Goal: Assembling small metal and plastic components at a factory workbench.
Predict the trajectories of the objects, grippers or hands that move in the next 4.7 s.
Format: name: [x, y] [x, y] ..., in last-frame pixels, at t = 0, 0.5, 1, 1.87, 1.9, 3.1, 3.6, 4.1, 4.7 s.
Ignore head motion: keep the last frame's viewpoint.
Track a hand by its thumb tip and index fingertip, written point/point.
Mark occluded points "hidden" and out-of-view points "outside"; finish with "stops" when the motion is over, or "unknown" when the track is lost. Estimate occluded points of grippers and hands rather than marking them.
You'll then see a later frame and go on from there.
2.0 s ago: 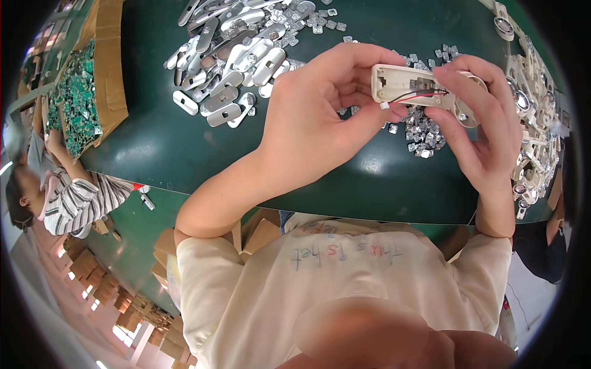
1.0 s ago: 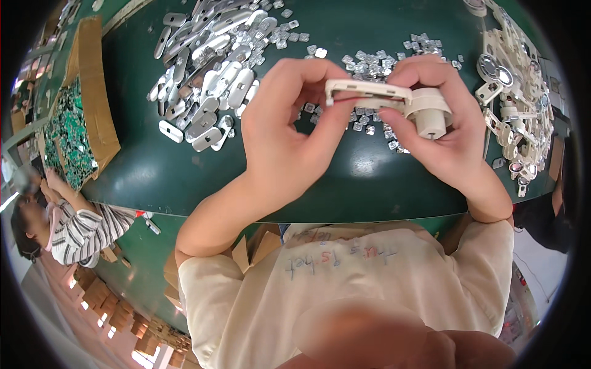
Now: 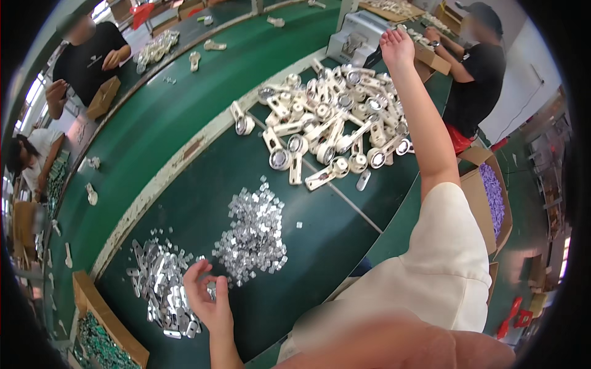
silver oval cover plate: hidden hidden hidden [190, 250] [195, 252] [216, 261] [192, 256] [182, 253] [201, 264]
small square silver button: hidden hidden hidden [216, 227] [216, 227] [219, 258] hidden hidden hidden
left hand: [222, 280]/[202, 263] [179, 275]/[175, 271] [190, 286]/[187, 285] [196, 258]/[193, 251] [198, 257]/[196, 250] [214, 275]/[209, 256] [190, 263]/[187, 248] [182, 262]/[175, 246] [207, 274]/[195, 257]
right hand: [399, 28]/[391, 29] [248, 178]/[240, 172] [208, 247]/[203, 239] [222, 227]/[218, 225] [220, 227]/[215, 224] [248, 253]/[226, 263] [240, 235]/[231, 237] [225, 254]/[219, 253] [222, 254]/[200, 264]

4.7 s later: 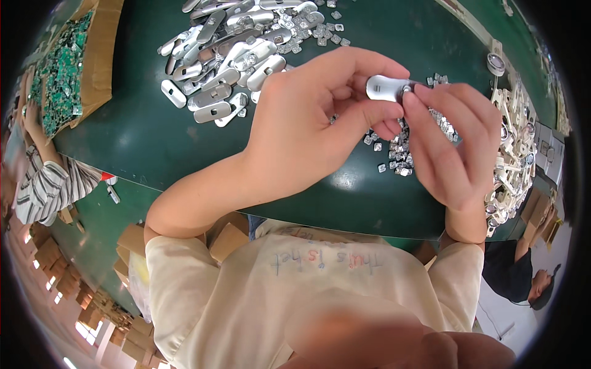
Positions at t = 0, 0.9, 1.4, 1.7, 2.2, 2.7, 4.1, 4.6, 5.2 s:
cream plastic fan housing: hidden hidden hidden hidden [472, 58] [435, 135] outside hidden hidden
silver oval cover plate: [392, 89] [384, 82] [368, 73] [364, 70] [380, 83] [420, 129] hidden hidden hidden
left hand: [383, 106]/[395, 72] [367, 99]/[379, 68] [358, 85]/[364, 66] [354, 84]/[357, 60] [372, 99]/[378, 69] [388, 138]/[409, 107] [354, 61]/[326, 18] [304, 126]/[301, 107] [299, 93]/[303, 85]
right hand: [420, 116]/[418, 100] [431, 102]/[451, 66] unknown

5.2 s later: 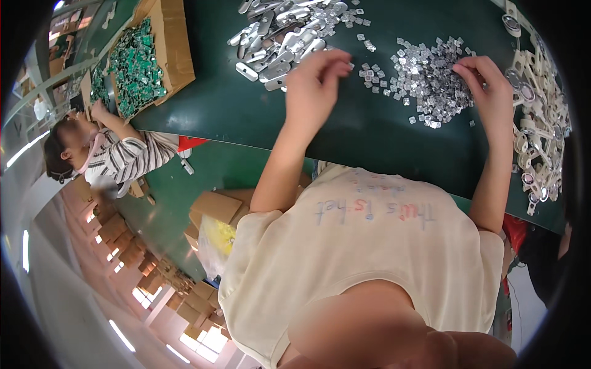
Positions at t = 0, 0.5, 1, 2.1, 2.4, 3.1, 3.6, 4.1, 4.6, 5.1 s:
silver oval cover plate: hidden hidden hidden hidden hidden [255, 31] [252, 16] [414, 55] [418, 42] [426, 70]
small square silver button: hidden hidden hidden hidden hidden [465, 66] [465, 71] [459, 77] [465, 76] [440, 74]
left hand: [341, 64]/[344, 58] [346, 56]/[348, 50] [229, 30]/[199, 32] outside [216, 14]/[216, 11] [252, 33]/[237, 26] [255, 23]/[245, 17] [400, 51]/[407, 31] [420, 47]/[452, 58] [427, 74]/[429, 71]
right hand: [460, 69]/[463, 65] [471, 72]/[468, 64] [451, 60]/[450, 59] [457, 73]/[456, 68] [457, 67]/[454, 59] [468, 71]/[467, 56] [468, 76]/[464, 60] [469, 90]/[460, 62] [467, 88]/[466, 68] [447, 77]/[449, 69]

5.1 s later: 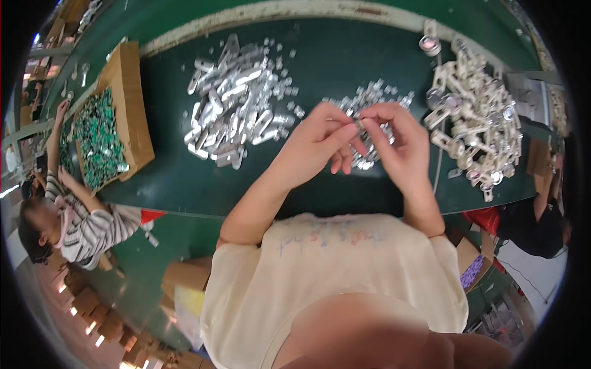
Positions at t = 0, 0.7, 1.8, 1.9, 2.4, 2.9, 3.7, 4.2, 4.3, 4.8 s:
cream plastic fan housing: hidden hidden outside outside outside outside [427, 94] [334, 53] [345, 51] [331, 134]
silver oval cover plate: [349, 123] [361, 117] [310, 86] [313, 81] [325, 105] [311, 104] [338, 91] [327, 91] [331, 94] [330, 106]
left hand: [350, 126]/[352, 122] [345, 123]/[349, 115] [315, 97]/[309, 80] [317, 93]/[310, 76] [327, 112]/[319, 96] [307, 110]/[302, 93] [342, 102]/[339, 83] [331, 100]/[330, 85] [334, 104]/[333, 88] [330, 123]/[329, 98]
right hand: [368, 123]/[368, 115] [368, 129]/[373, 119] [360, 8]/outside outside outside outside [389, 29]/[380, 18] [374, 44]/[372, 25] [381, 36]/[384, 16] [385, 103]/[383, 71]

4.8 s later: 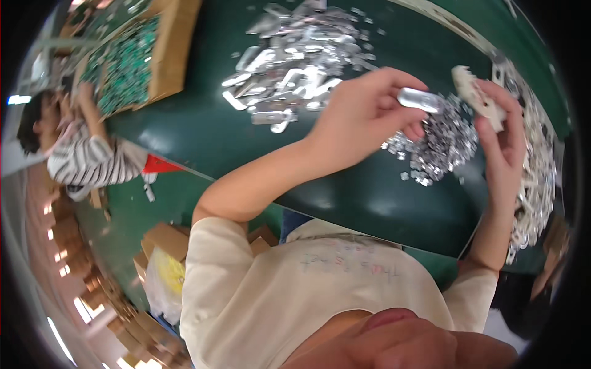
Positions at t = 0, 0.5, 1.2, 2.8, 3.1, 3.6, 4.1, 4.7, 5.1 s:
cream plastic fan housing: [477, 97] [440, 114] [442, 123] hidden hidden hidden hidden hidden hidden
silver oval cover plate: [420, 100] [432, 121] [432, 127] hidden hidden hidden hidden hidden hidden
silver oval cover plate: hidden hidden hidden hidden hidden hidden [423, 89] [417, 116] [426, 128]
small square silver button: hidden hidden hidden hidden hidden hidden [456, 121] [422, 117] [423, 120]
left hand: [415, 117]/[420, 91] [420, 134]/[428, 104] [424, 139]/[432, 108] unknown
right hand: [477, 119]/[481, 85] [452, 143]/[455, 112] [455, 149]/[454, 117] [482, 82]/[478, 65] [428, 97]/[431, 89] [415, 103]/[421, 99] [456, 125]/[449, 104] [443, 139]/[442, 123] [437, 137]/[441, 120]

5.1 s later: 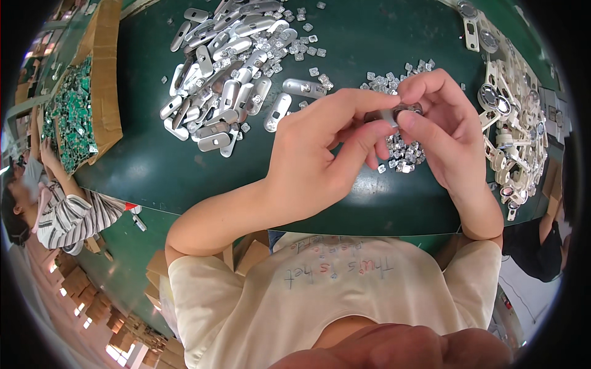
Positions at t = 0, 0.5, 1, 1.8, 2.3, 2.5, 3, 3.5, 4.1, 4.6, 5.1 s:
cream plastic fan housing: [469, 24] [469, 24] [469, 24] [462, 23] [452, 49] [452, 54] [443, 98] [414, 118] [407, 129] [418, 126] outside
silver oval cover plate: [392, 113] [383, 110] [380, 105] [370, 82] [367, 81] [370, 84] [385, 97] [407, 115] [393, 122] hidden hidden
small square silver button: [387, 104] [390, 109] [388, 105] [374, 82] [371, 81] [374, 84] hidden hidden hidden hidden hidden
left hand: [379, 132]/[392, 101] [377, 131]/[383, 91] [377, 116]/[381, 92] [368, 101]/[362, 72] [364, 97]/[358, 72] [364, 99]/[361, 73] [377, 115]/[377, 78] [380, 129]/[385, 92] [379, 125]/[377, 96] [375, 114]/[374, 103] [343, 64]/[295, 22]
right hand: [409, 122]/[411, 99] [414, 123]/[413, 90] [410, 119]/[417, 106] [457, 4]/outside [476, 74]/[465, 40] [459, 67]/[461, 35] [448, 119]/[448, 76] [423, 141]/[424, 102] [411, 149]/[417, 101] [414, 138]/[427, 119] outside

